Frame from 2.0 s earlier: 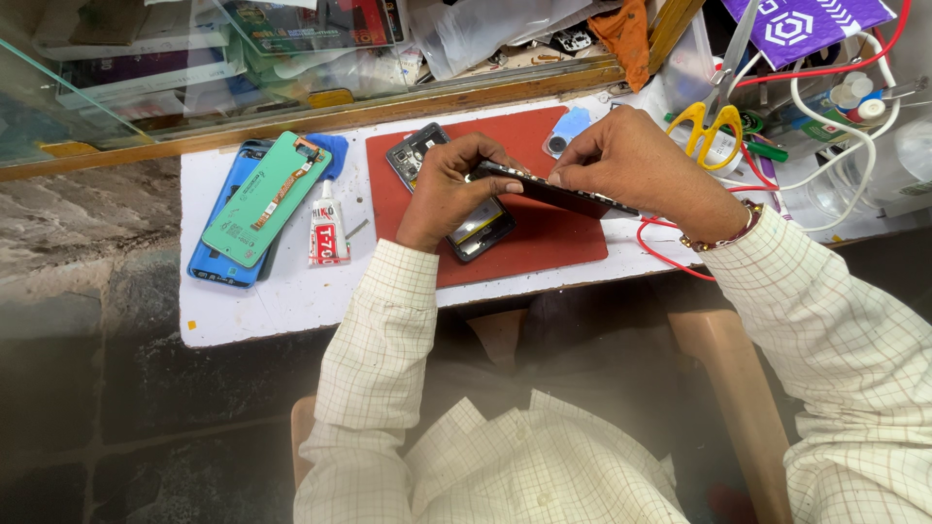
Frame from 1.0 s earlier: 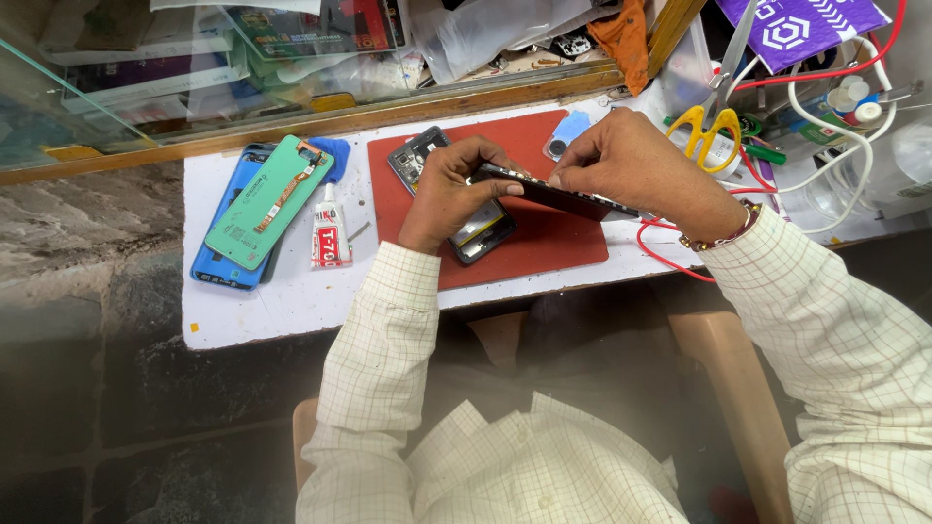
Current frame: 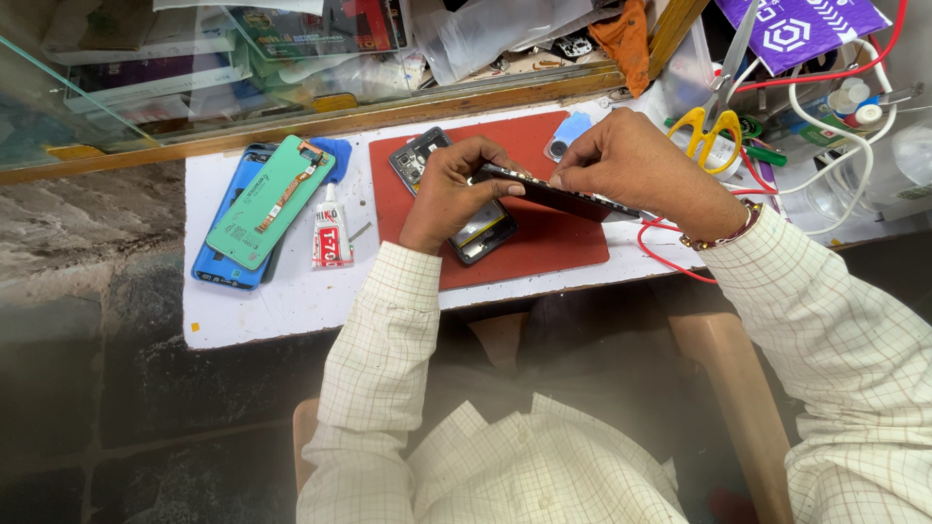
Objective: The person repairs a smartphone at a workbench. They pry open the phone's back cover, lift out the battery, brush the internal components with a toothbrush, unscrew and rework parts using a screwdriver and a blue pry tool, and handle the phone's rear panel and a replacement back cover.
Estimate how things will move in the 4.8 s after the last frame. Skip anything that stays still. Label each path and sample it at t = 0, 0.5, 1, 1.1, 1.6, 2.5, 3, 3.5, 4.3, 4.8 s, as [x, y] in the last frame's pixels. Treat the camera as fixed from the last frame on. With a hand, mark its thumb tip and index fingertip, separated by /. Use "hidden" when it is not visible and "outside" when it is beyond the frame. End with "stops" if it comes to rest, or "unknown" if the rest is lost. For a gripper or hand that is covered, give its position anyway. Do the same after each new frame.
black phone with open back: [555, 192] [555, 192] [555, 192] [555, 191] [551, 173] hidden hidden hidden outside outside
red charging cable: [651, 250] [651, 251] [651, 251] [652, 250] [724, 189] hidden hidden hidden [752, 147] [771, 133]
left hand: [517, 188]/[507, 172] [516, 188]/[508, 172] [518, 189]/[508, 172] [517, 189]/[508, 171] [518, 165]/[500, 131] [470, 101]/[472, 92] [471, 101]/[477, 105] [460, 114]/[470, 99] [437, 119]/[448, 126] [405, 120]/[418, 125]
right hand: [561, 182]/[560, 177] [561, 181]/[562, 180] [560, 182]/[562, 180] [561, 181]/[564, 180] [579, 187]/[586, 172] unknown

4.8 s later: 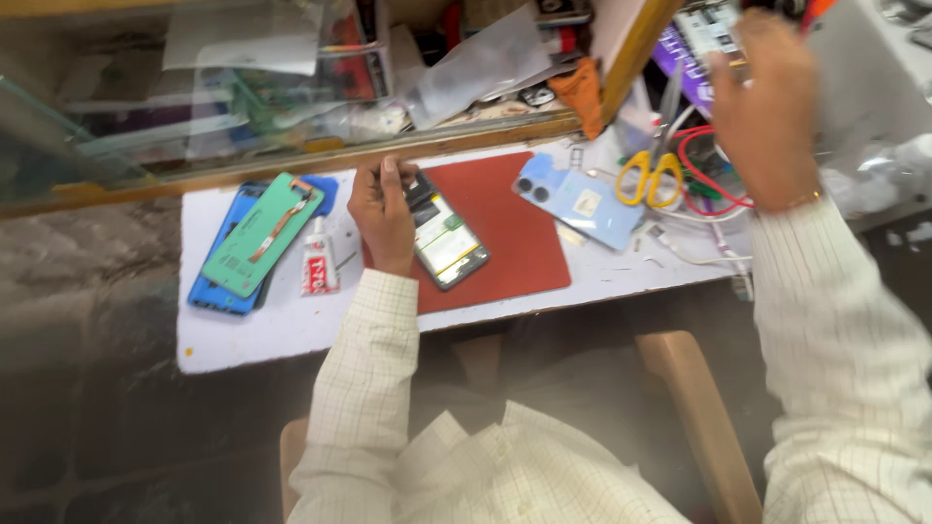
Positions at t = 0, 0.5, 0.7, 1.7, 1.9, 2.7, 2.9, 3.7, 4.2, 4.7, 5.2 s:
black phone with open back: [715, 32] [694, 50] stops
opened phone with green battery sticker: [441, 231] [441, 231] [441, 231] [418, 225] [429, 231] [378, 209] [408, 237] [474, 251] stops
yellow-green rubber band: hidden hidden hidden hidden hidden [475, 321] [512, 233] hidden hidden hidden hidden
red charging cable: [706, 172] [727, 168] stops
left hand: [388, 161]/[399, 165] [382, 251]/[380, 238] [395, 245]/[382, 214] [425, 217]/[436, 205] [443, 228]/[450, 219] [383, 216]/[377, 196] [410, 236]/[401, 218] [424, 268]/[415, 249] [423, 254]/[436, 223] [429, 253]/[457, 233] [423, 248]/[445, 236]
right hand: [729, 74]/[740, 52] [473, 248]/[470, 212] [469, 257]/[478, 213] [472, 256]/[466, 222] [475, 245]/[458, 225] [495, 322]/[487, 310] [497, 302]/[513, 229] [518, 284]/[510, 217] [519, 289]/[507, 222] stops

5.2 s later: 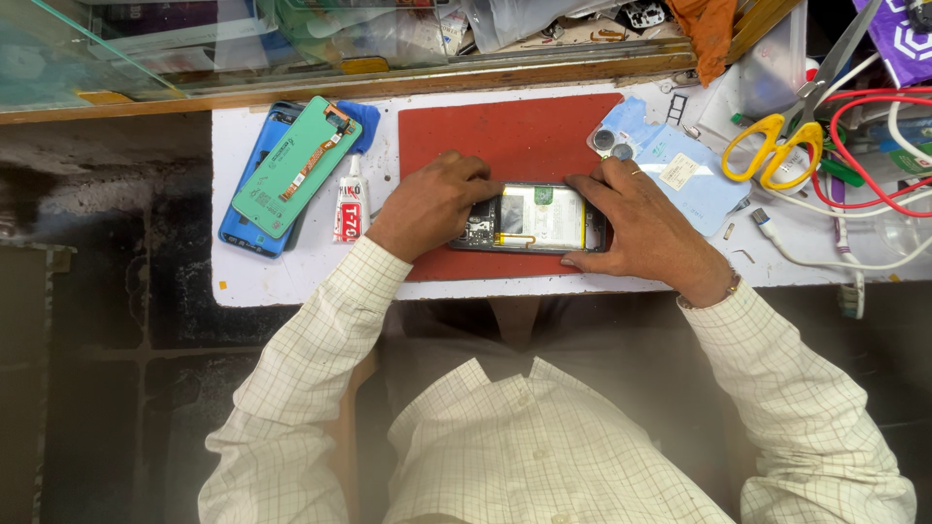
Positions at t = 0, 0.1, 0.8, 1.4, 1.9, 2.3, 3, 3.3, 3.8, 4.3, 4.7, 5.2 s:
purple and white toothbrush: [843, 245] [843, 245] [843, 245] [843, 245] [843, 245] [843, 245] [843, 245] [843, 245] [843, 245] [845, 229] [864, 248] [853, 285]
white USB cable: [859, 268] [859, 268] [859, 268] [859, 268] [859, 268] [859, 268] [859, 268] [859, 268] [859, 268] [859, 268] [826, 293] [870, 284]
left hand: [469, 199]/[497, 188] [470, 201]/[498, 188] [471, 198]/[499, 186] [466, 199]/[497, 183] [461, 198]/[497, 181] [464, 200]/[495, 182] [476, 266]/[463, 186] [451, 272]/[443, 272] [469, 298]/[468, 289] [504, 321]/[505, 313] [681, 354]/[710, 314] [798, 276]/[804, 258]
right hand: [569, 264]/[570, 183] [569, 264]/[569, 183] [569, 264]/[568, 184] [569, 263]/[569, 183] [570, 264]/[569, 184] [569, 263]/[569, 183] [603, 202]/[592, 171] [771, 148]/[781, 132] [894, 246]/[917, 243] [821, 243]/[850, 224] [838, 254]/[867, 237] [812, 300]/[865, 287]

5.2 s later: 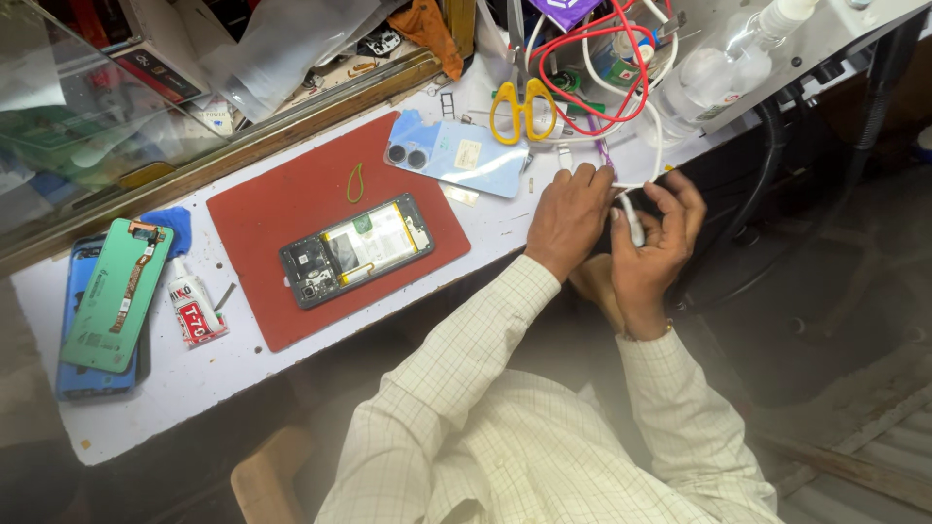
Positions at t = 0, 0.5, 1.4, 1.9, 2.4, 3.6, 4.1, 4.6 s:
opened phone with green battery sticker: [357, 252] [357, 252] [357, 252] [357, 252] [357, 252] [362, 245] [379, 222] [375, 220]
purple and white toothbrush: [619, 189] [749, 217] [800, 61] outside hidden [315, 239] [350, 192] [399, 175]
white USB cable: [641, 182] [640, 167] [603, 182] stops
left hand: [608, 197]/[605, 181] [602, 185]/[595, 161] [612, 340]/[612, 293] [427, 373]/[430, 340] [389, 360]/[365, 323] [356, 285]/[251, 222] [372, 251]/[273, 173] [373, 251]/[266, 183]
right hand: [617, 212]/[642, 186] [760, 249]/[786, 244] outside outside unknown

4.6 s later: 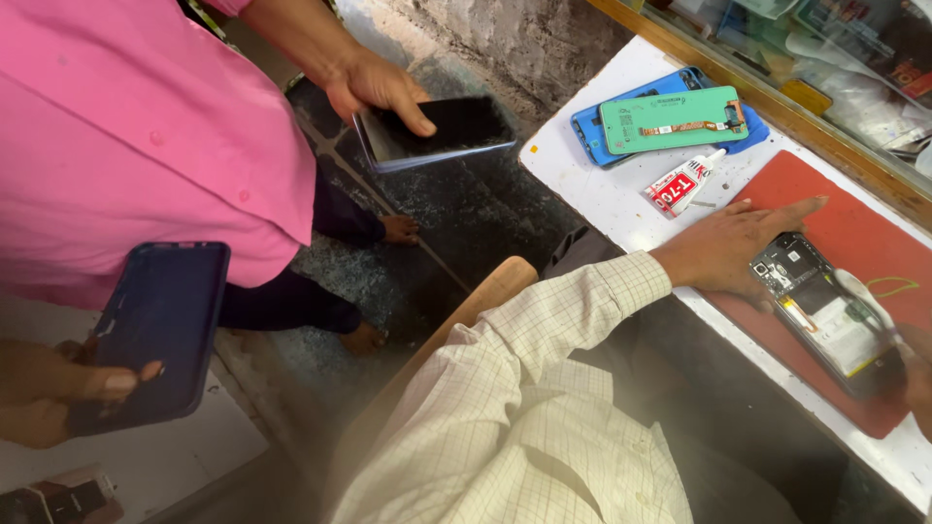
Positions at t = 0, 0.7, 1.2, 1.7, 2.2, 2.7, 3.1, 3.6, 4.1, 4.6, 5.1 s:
purple and white toothbrush: [883, 319] [892, 297] [572, 164] [620, 222] [662, 382] [717, 347] [727, 347] [723, 361] outside outside hidden
lavender Redmi smartphone: [435, 132] [435, 132] [435, 132] [488, 184] [650, 224] [766, 199] [788, 197] [814, 216] outside outside hidden
left hand: [761, 312]/[820, 194] [762, 310]/[819, 203] [667, 291]/[671, 249] [525, 263]/[561, 258] [563, 193]/[590, 171] [642, 176]/[669, 154] [653, 172]/[680, 153] [660, 178]/[691, 162] [757, 284]/[796, 264] [689, 271]/[720, 258] [686, 288]/[709, 249]
right hand: [873, 333]/[868, 316] [848, 336]/[855, 310] [525, 199]/[541, 162] [556, 210]/[564, 193] [662, 300]/[665, 290] [730, 281]/[768, 269] [731, 273]/[789, 277] [752, 299]/[772, 271] outside outside unknown

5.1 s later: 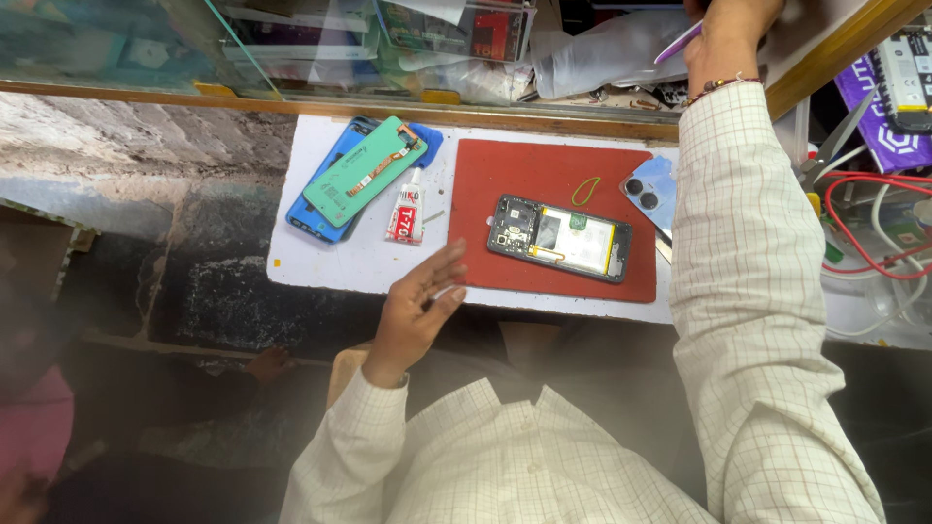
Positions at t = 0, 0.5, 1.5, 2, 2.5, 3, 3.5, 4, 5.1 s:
purple and white toothbrush: hidden hidden [560, 221] [599, 218] [597, 200] [625, 204] [527, 283] [674, 112] [605, 218]
dark blue phone case: outside outside outside outside outside [117, 404] [230, 374] [650, 69] hidden
left hand: [463, 291]/[460, 248] [520, 267]/[511, 176] [519, 280]/[480, 176] [521, 279]/[483, 177] [468, 281]/[449, 247] [109, 396]/outside [242, 409]/[219, 380] [490, 262]/[460, 214] [519, 276]/[483, 181]

